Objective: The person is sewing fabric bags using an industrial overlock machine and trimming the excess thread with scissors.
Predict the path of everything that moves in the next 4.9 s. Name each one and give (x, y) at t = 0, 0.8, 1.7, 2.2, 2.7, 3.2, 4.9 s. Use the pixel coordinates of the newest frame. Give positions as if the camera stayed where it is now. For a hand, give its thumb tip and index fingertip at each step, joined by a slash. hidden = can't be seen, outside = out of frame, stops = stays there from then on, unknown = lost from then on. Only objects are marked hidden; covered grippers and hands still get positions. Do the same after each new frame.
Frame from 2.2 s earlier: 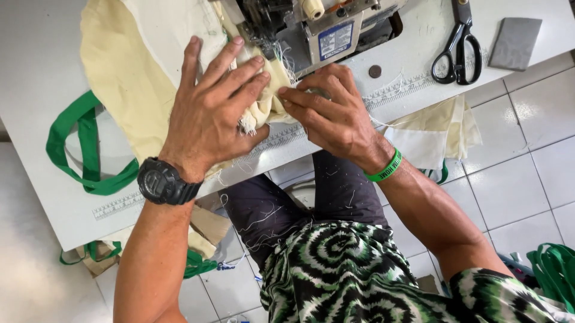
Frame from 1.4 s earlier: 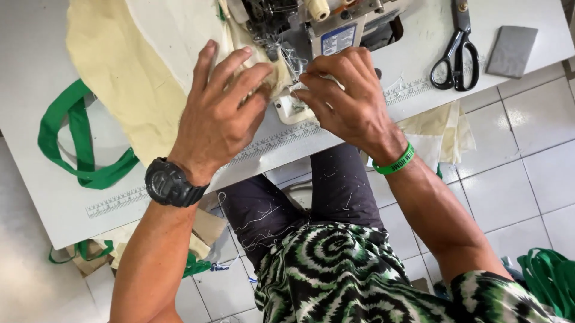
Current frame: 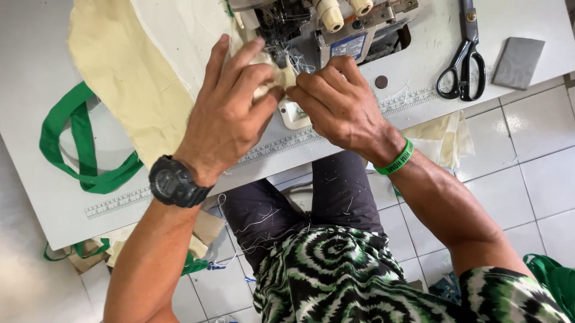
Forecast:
cream and white fabric bag with green handles: (157, 58) (173, 45) (137, 39) (98, 69) (100, 92) (104, 87) outside
black tailor's scissors: (467, 45) (467, 45) (473, 35) (464, 45) (365, 192) (283, 114) (472, 6)
left hand: (281, 95)/(273, 94) (282, 92)/(282, 81) (249, 35)/(253, 31) (221, 40)/(225, 29) (216, 58)/(209, 31) (229, 70)/(219, 61) unknown
right hand: (291, 88)/(293, 88) (296, 92)/(296, 82) (454, 89)/(459, 71) (448, 89)/(466, 66) (412, 245)/(389, 205) (307, 154)/(302, 136) (237, 165)/(213, 94)

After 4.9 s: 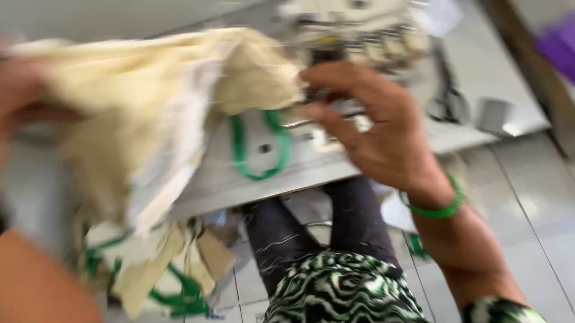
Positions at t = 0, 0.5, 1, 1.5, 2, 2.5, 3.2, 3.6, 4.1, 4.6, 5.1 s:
cream and white fabric bag with green handles: (162, 108) (70, 199) (259, 169) (244, 151) (245, 147) (250, 144) (264, 164) (269, 174) (275, 168) (286, 168) (262, 163)
black tailor's scissors: (445, 81) (445, 81) (445, 81) (445, 81) (445, 81) (445, 81) (445, 81) (445, 81) (445, 81) (447, 91) (461, 116)
right hand: (304, 114)/(301, 79) (176, 175)/(169, 137) (308, 168)/(310, 178) (320, 141)/(312, 145) (321, 135)/(324, 154) (323, 135)/(319, 148) (319, 134)/(326, 154) (320, 133)/(322, 152) (323, 134)/(318, 150) (444, 117)/(449, 103) (467, 141)/(467, 130)

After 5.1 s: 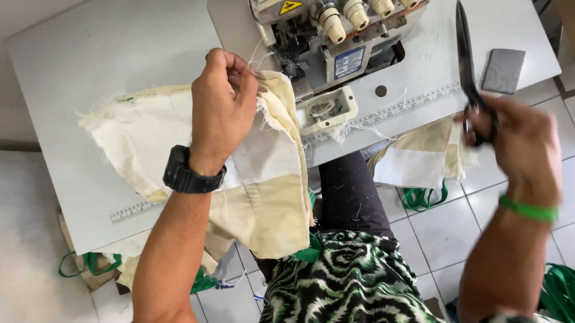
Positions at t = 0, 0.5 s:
black tailor's scissors: (468, 81) (356, 149)
right hand: (474, 113)/(473, 98) (416, 176)/(380, 173)

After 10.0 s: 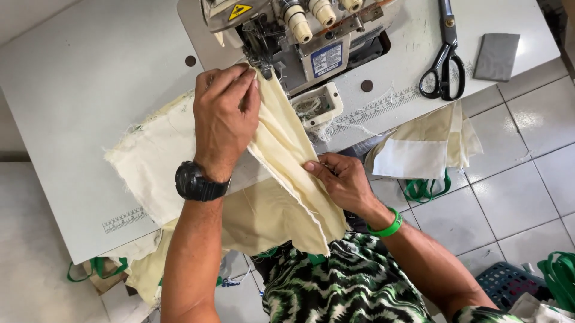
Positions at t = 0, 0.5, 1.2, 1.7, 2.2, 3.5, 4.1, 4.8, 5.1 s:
cream and white fabric bag with green handles: (238, 175) (227, 158) (221, 137) (205, 135) (199, 132) (177, 108) (171, 105) (150, 110) (147, 103)
black tailor's scissors: (447, 45) (447, 45) (447, 45) (447, 45) (447, 45) (447, 45) (447, 45) (448, 51) (446, 101)
left hand: (255, 81)/(255, 74) (243, 56)/(239, 66) (210, 49)/(222, 28) (328, 229)/(328, 220) (327, 224)/(326, 203) (275, 113)/(270, 101) (272, 114)/(267, 100) (252, 82)/(251, 77) (240, 66)/(243, 65)
right hand: (311, 162)/(313, 170) (295, 143)/(319, 161) (281, 114)/(305, 136) (304, 165)/(313, 172) (294, 157)/(300, 163) (289, 125)/(294, 114) (282, 105)/(297, 102) (442, 96)/(450, 64) (449, 133)/(458, 107)

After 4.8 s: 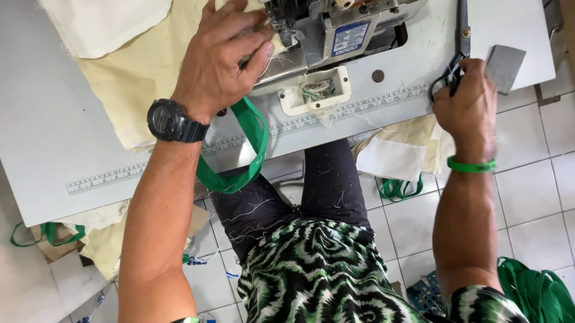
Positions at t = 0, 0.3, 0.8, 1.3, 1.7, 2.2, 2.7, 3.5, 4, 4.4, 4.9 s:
cream and white fabric bag with green handles: (148, 54) (144, 45) (121, 43) (108, 53) (103, 64) (68, 62) (93, 99) (121, 117) (141, 112) (135, 107) (148, 115)
black tailor's scissors: (462, 52) (454, 101) (344, 162) (264, 105) (264, 128) (452, 92) (436, 48) (377, 105) stops
left hand: (272, 43)/(270, 38) (261, 22)/(263, 22) (223, 6)/(224, 5) (220, 39)/(205, 20) (205, 43)/(194, 31) outside (172, 134)/(170, 125) (182, 165)/(170, 156) (60, 186)/(59, 191) (67, 187)/(54, 193) (147, 157)/(135, 145)
right hand: (450, 96)/(463, 65) (455, 132)/(467, 108) (387, 212)/(369, 192) (305, 134)/(301, 136) (313, 165)/(309, 143) (443, 128)/(456, 111) (430, 89)/(438, 66) (354, 128)/(363, 109) (296, 159)/(295, 144) (279, 170)/(277, 154) (249, 176)/(242, 158)

